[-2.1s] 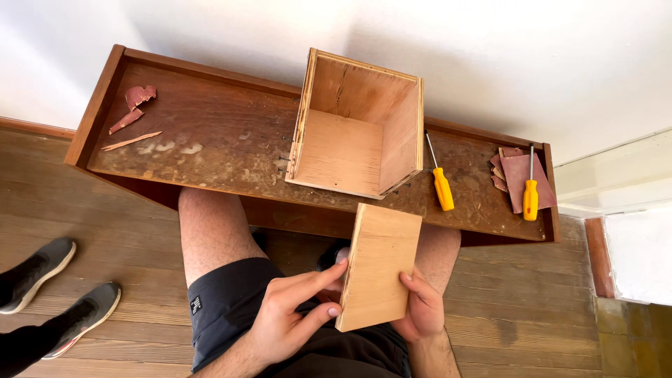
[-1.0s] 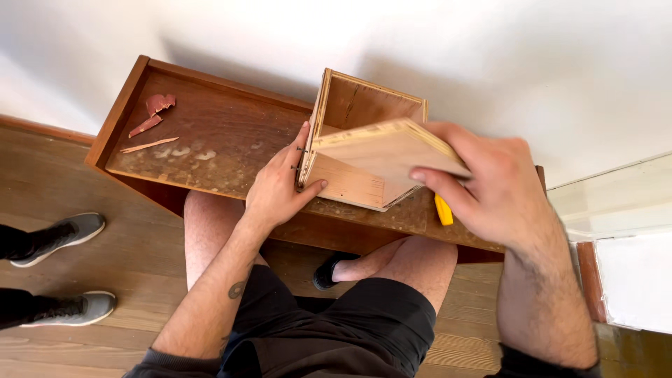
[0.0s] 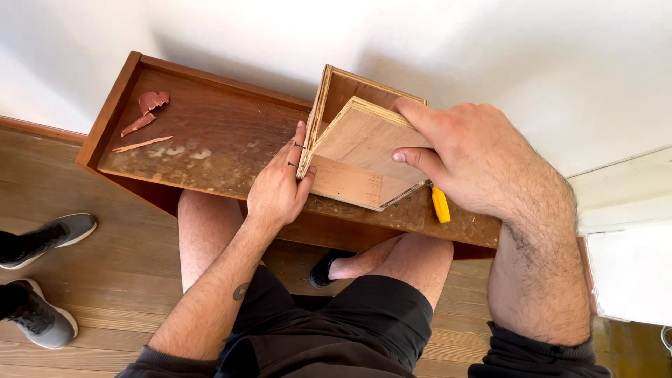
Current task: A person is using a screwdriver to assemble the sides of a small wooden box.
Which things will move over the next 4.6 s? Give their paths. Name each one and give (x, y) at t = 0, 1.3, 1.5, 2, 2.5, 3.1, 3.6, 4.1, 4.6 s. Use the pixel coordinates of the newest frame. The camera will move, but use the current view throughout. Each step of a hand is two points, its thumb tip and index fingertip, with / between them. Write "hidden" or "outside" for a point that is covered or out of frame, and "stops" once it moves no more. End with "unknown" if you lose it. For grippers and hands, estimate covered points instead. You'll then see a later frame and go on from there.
plywood panel: (368, 144) (372, 144) (372, 145) (379, 143) (376, 148) (375, 146) (378, 146) (380, 145) (379, 151)
left hand: (311, 168)/(299, 122) (311, 160)/(305, 136) (313, 160)/(307, 135) (312, 165)/(313, 90) (308, 164)/(325, 109) (307, 159)/(332, 123) (308, 160)/(328, 137) stops
right hand: (399, 154)/(404, 120) (402, 157)/(404, 123) (402, 157)/(403, 119) (406, 157)/(389, 94) (408, 159)/(391, 106) (406, 161)/(389, 108) (410, 162)/(398, 111) (408, 163)/(402, 112) (408, 162)/(396, 116)

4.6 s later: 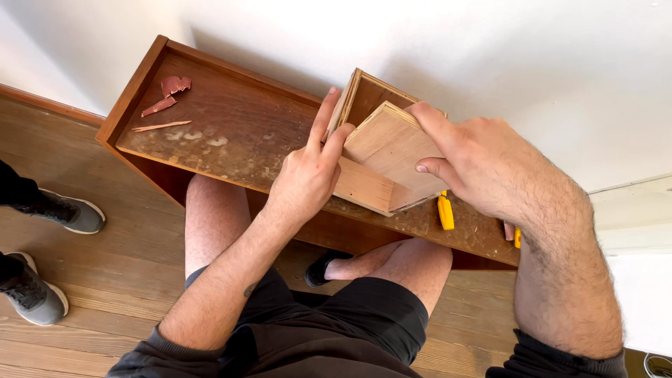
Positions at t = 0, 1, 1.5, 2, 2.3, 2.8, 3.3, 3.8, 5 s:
plywood panel: (397, 151) (407, 150) (414, 153) (414, 156) (415, 156) (416, 154) (417, 153) (407, 150) (419, 154)
left hand: (321, 164)/(348, 131) (323, 173)/(309, 91) (311, 192)/(279, 101) (258, 216)/(285, 120) (277, 174)/(323, 163) (297, 194)/(316, 145) (306, 229)/(335, 163) (312, 185)/(304, 123) (377, 266)/(380, 261)
right hand: (425, 165)/(416, 118) (429, 165)/(435, 132) (435, 165)/(429, 127) (433, 164)/(427, 137) (433, 164)/(427, 140) (432, 165)/(421, 123) (432, 163)/(422, 124) (426, 158)/(410, 118) (440, 221)/(453, 209)

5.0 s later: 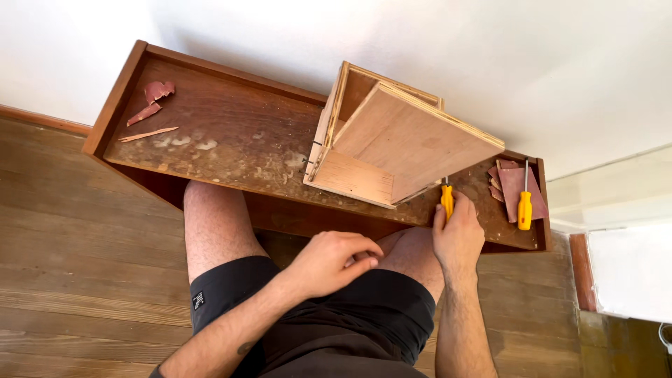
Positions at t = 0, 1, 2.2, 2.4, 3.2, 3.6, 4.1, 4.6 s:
yellow-handled screwdriver: (446, 191) (238, 143) (240, 127) (242, 128) (243, 122) (243, 120) (242, 122) (242, 126)
left hand: (377, 259)/(380, 254) (230, 148)/(223, 141) (228, 116)/(231, 115) (227, 115)/(231, 118) (232, 123)/(229, 108) (245, 144)/(228, 103) (231, 86)/(234, 119) (239, 117)/(229, 125)
right hand: (440, 208)/(453, 195) (475, 198)/(522, 140) (444, 158)/(467, 127) stops

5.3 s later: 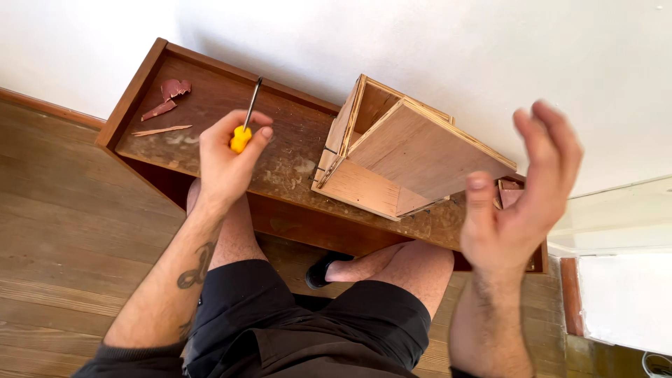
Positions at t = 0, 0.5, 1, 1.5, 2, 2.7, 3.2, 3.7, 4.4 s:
plywood panel: (427, 153) (427, 153) (427, 153) (427, 153) (402, 162) (389, 169) (387, 170) (378, 171) (378, 177)
yellow-handled screwdriver: (247, 124) (249, 107) (259, 113) (260, 112) (260, 112) (257, 113) (339, 56) (374, 66) (369, 66)
left hand: (268, 131)/(270, 128) (267, 116)/(268, 109) (273, 120)/(277, 116) (273, 120)/(276, 116) (271, 121)/(275, 117) (271, 119)/(278, 120) (354, 70)/(359, 48) (372, 82)/(374, 60) (363, 82)/(368, 62)
right hand: (483, 177)/(522, 112) (535, 17)/(520, 16) (491, 23)/(448, 44) (435, 78)/(437, 95) (411, 102)/(420, 115) (375, 128)/(405, 122) (375, 178)/(410, 167) (370, 178)/(410, 169) (343, 185)/(372, 138)

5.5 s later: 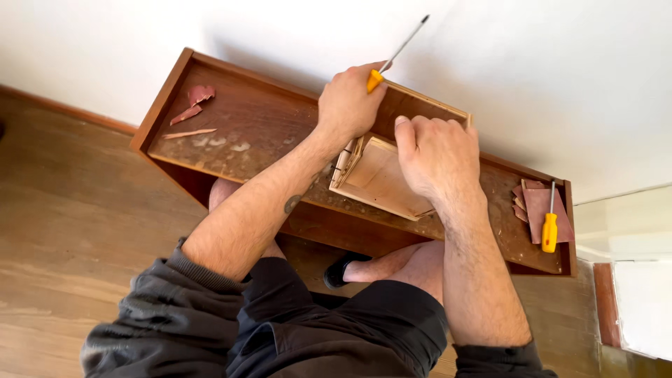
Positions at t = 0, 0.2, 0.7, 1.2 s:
right hand: (406, 118)/(418, 159) (424, 99)/(439, 150) (405, 130)/(411, 163) (416, 145)/(414, 151)

